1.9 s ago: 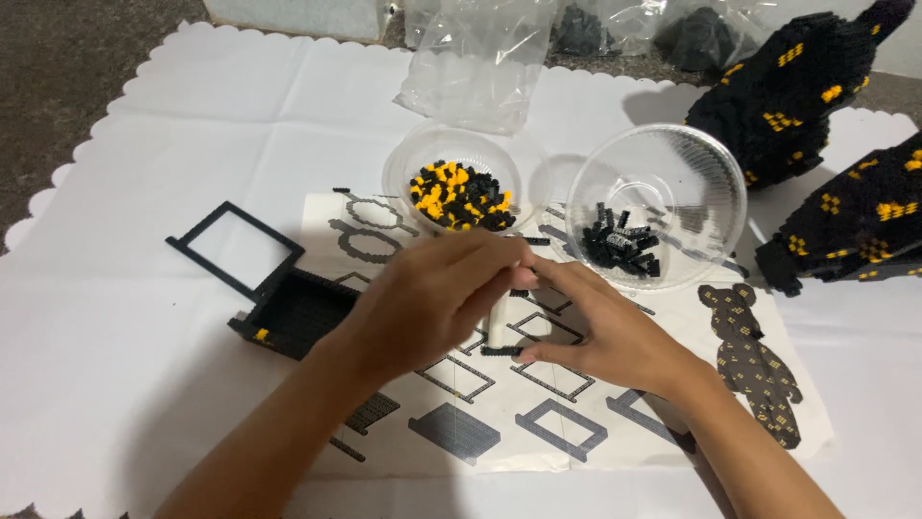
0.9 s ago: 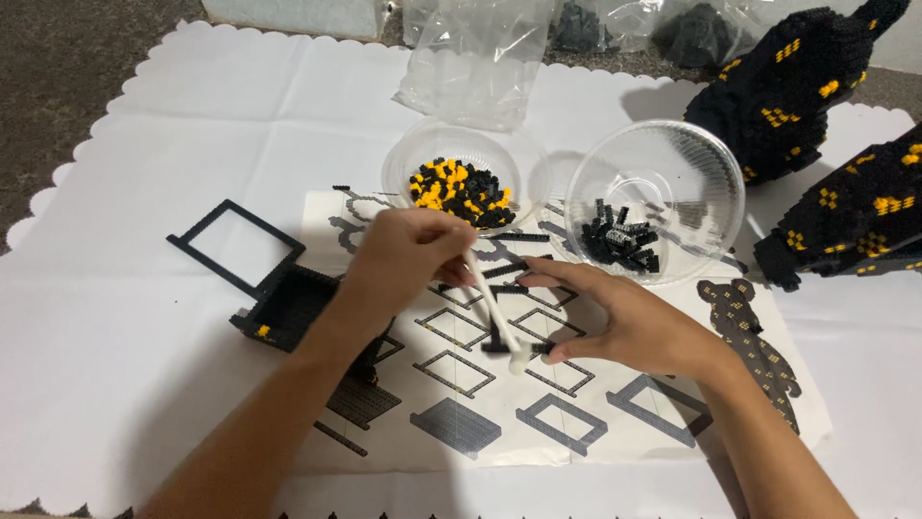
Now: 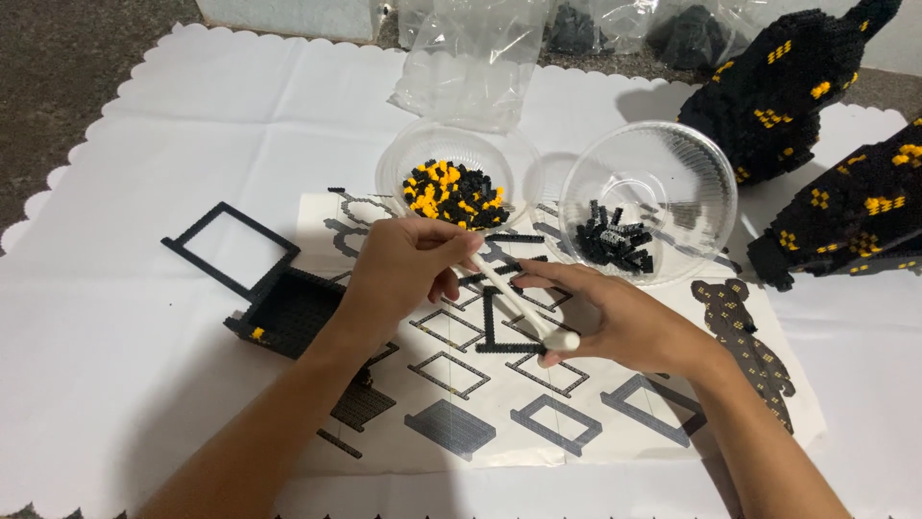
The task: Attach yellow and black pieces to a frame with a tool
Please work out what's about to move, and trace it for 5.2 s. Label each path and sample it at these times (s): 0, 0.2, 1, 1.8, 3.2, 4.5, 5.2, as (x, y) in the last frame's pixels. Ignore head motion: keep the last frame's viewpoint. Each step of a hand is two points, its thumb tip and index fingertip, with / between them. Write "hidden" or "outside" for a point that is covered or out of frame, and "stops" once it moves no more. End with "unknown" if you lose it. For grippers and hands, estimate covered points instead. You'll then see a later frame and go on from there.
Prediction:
small white plastic hammer: (516, 300) (512, 307) (429, 188) (429, 205) stops
partly built black brick frame: (490, 321) (489, 322) (490, 322) (488, 363) (464, 347) (482, 334) (484, 328)
left hand: (478, 237)/(478, 248) (477, 241)/(479, 252) (398, 174)/(396, 166) (504, 314)/(508, 285) (500, 317)/(509, 299) (481, 328)/(503, 281) (482, 326)/(500, 277)
right hand: (543, 364)/(520, 262) (546, 359)/(519, 261) (615, 252)/(610, 223) (629, 256)/(611, 224) (578, 268)/(584, 233) (584, 264)/(575, 236) (573, 274)/(571, 241)

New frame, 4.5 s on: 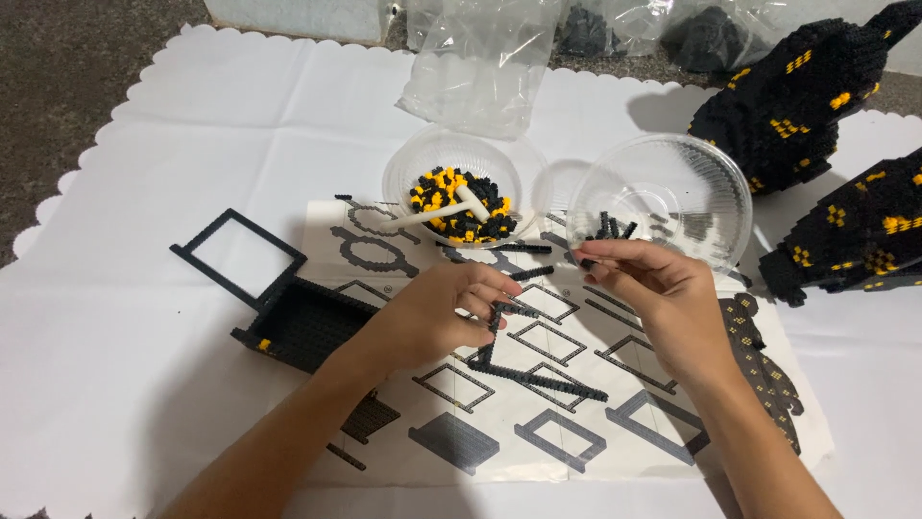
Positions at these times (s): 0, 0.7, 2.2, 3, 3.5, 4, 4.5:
small black brick: (586, 262) (579, 267) (562, 286) (554, 298) (549, 300) stops
left hand: (489, 338)/(511, 290) (489, 335)/(509, 286) (516, 309)/(523, 296) (526, 300)/(533, 286) (527, 297)/(533, 291) (528, 301)/(534, 293) (536, 298)/(540, 292)
right hand: (594, 276)/(585, 247) (583, 286)/(582, 252) (574, 305)/(571, 265) (570, 317)/(564, 271) stops

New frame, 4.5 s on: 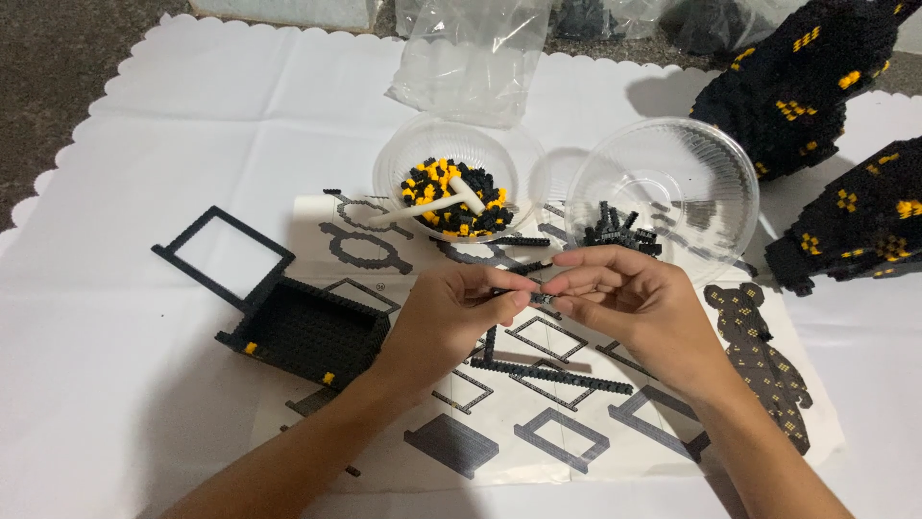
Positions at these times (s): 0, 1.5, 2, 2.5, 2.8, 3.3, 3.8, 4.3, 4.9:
small white plastic hammer: (429, 206) (429, 206) (429, 206) (432, 196) (500, 293) (512, 293) (474, 299) (479, 294) (503, 302)
small black brick: (545, 298) (551, 304) (548, 306) (537, 325) (537, 325) (540, 325) stops
left hand: (530, 291)/(535, 285) (533, 308)/(531, 288) (536, 294)/(528, 249) (403, 201)/(391, 197) (448, 256)/(464, 261) (465, 272)/(476, 270) (432, 270)/(443, 283) (444, 273)/(457, 277) (457, 279)/(469, 279)
right hand: (562, 316)/(555, 264) (565, 323)/(560, 263) (566, 318)/(553, 268) (550, 335)/(533, 293) (547, 335)/(531, 291) (559, 336)/(534, 290) (554, 336)/(531, 296) (558, 336)/(532, 296) (566, 330)/(539, 288)

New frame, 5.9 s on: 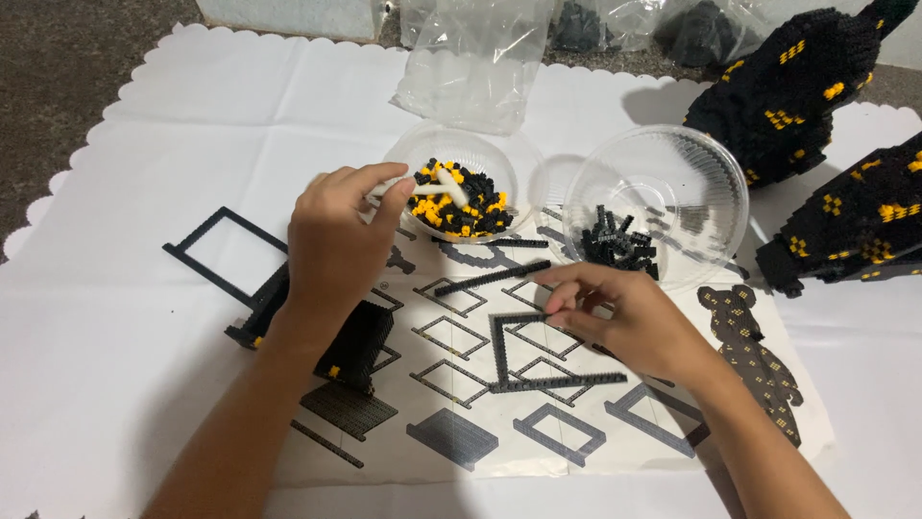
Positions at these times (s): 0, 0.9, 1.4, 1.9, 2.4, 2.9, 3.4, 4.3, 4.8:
partly built black brick frame: (500, 352) (488, 321) (488, 318) (491, 317) (487, 324) (480, 343) (476, 355) stops
small black brick: (540, 317) (544, 292) (545, 289) (546, 287) (545, 289) (537, 299) hidden hidden hidden
left hand: (405, 174)/(400, 174) (498, 278)/(506, 278) (488, 274)/(498, 278) (482, 279)/(496, 280) (502, 287)/(508, 274) (513, 302)/(515, 282) (503, 308)/(505, 296) (508, 312)/(505, 301) (508, 316)/(505, 302)
right hand: (561, 325)/(534, 285) (561, 304)/(557, 257) (564, 304)/(556, 259) (568, 302)/(558, 259) (566, 302)/(554, 259) (560, 309)/(548, 269) (616, 245)/(620, 220) (626, 261)/(615, 232) (613, 266)/(607, 235)

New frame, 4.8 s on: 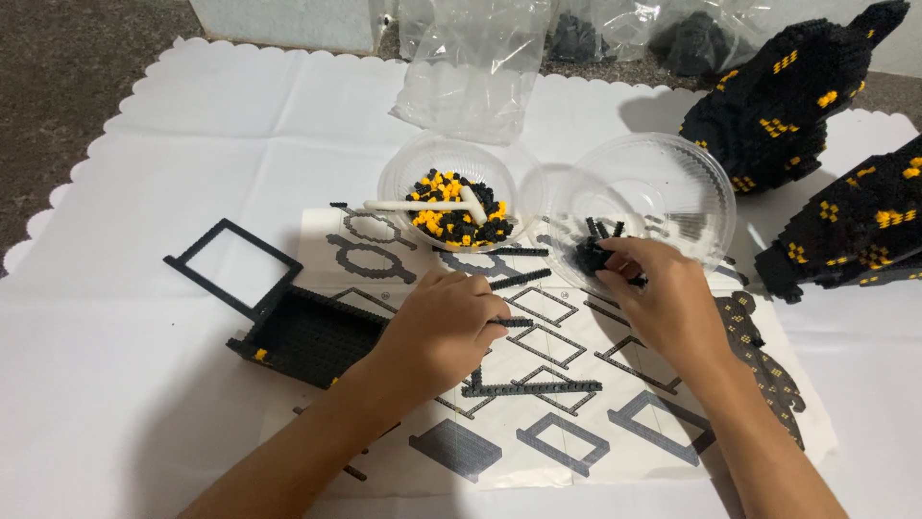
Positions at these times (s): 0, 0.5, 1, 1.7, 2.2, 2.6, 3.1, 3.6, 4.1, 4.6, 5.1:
partly built black brick frame: (475, 371) (478, 372) (480, 362) (478, 363) (475, 350) (472, 357) (462, 369) (487, 349) (482, 346) (475, 357) (477, 355)
small black brick: hidden hidden (581, 279) (596, 273) (598, 272) (593, 275) (577, 281) (569, 296) (553, 310) stops
left hand: (507, 326)/(504, 312) (509, 322)/(505, 306) (502, 336)/(513, 303) (503, 334)/(513, 297) (496, 306)/(510, 294) (505, 316)/(514, 298) (519, 326)/(518, 319) (528, 316)/(533, 299) (530, 303)/(536, 295) stops
right hand: (610, 275)/(604, 244) (616, 252)/(611, 230) (579, 298)/(574, 254) (581, 297)/(574, 245) (581, 296)/(572, 246) (578, 297)/(568, 257) (575, 305)/(566, 255) (572, 322)/(565, 262) (557, 333)/(548, 272) (552, 334)/(542, 274) (549, 336)/(541, 275)

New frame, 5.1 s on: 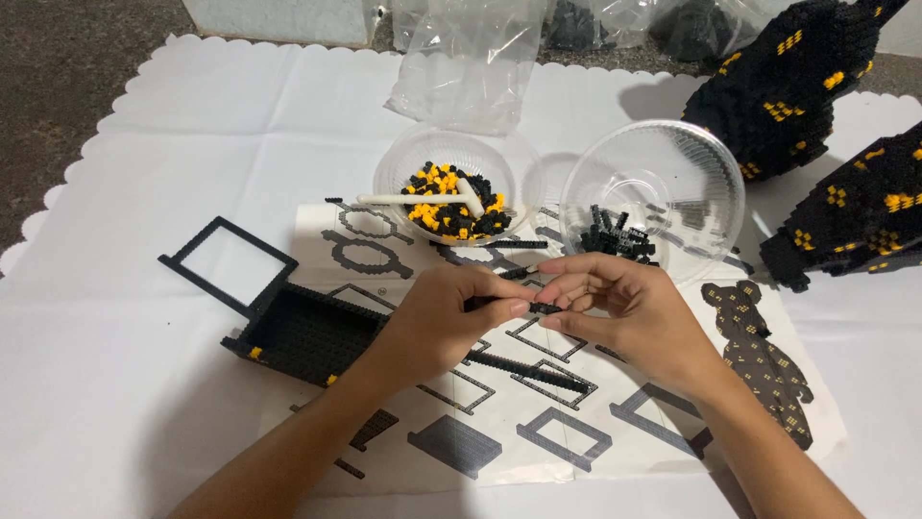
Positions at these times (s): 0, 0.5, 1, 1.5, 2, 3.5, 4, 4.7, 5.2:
small white plastic hammer: (424, 199) (424, 199) (424, 199) (424, 199) (424, 199) (482, 220) (501, 289) (504, 291) (494, 298)
left hand: (523, 303)/(534, 295) (522, 304)/(533, 297) (522, 305)/(531, 301) (520, 307)/(529, 302) (524, 307)/(529, 302) (426, 218)/(440, 218) (448, 270)/(466, 277) (454, 276)/(477, 269) (452, 282)/(470, 281)
right hand: (546, 332)/(537, 270) (548, 336)/(538, 274) (544, 337)/(536, 275) (548, 344)/(535, 280) (548, 338)/(538, 280) (535, 332)/(513, 299) (542, 336)/(516, 290) (552, 322)/(524, 283) (554, 314)/(525, 286)

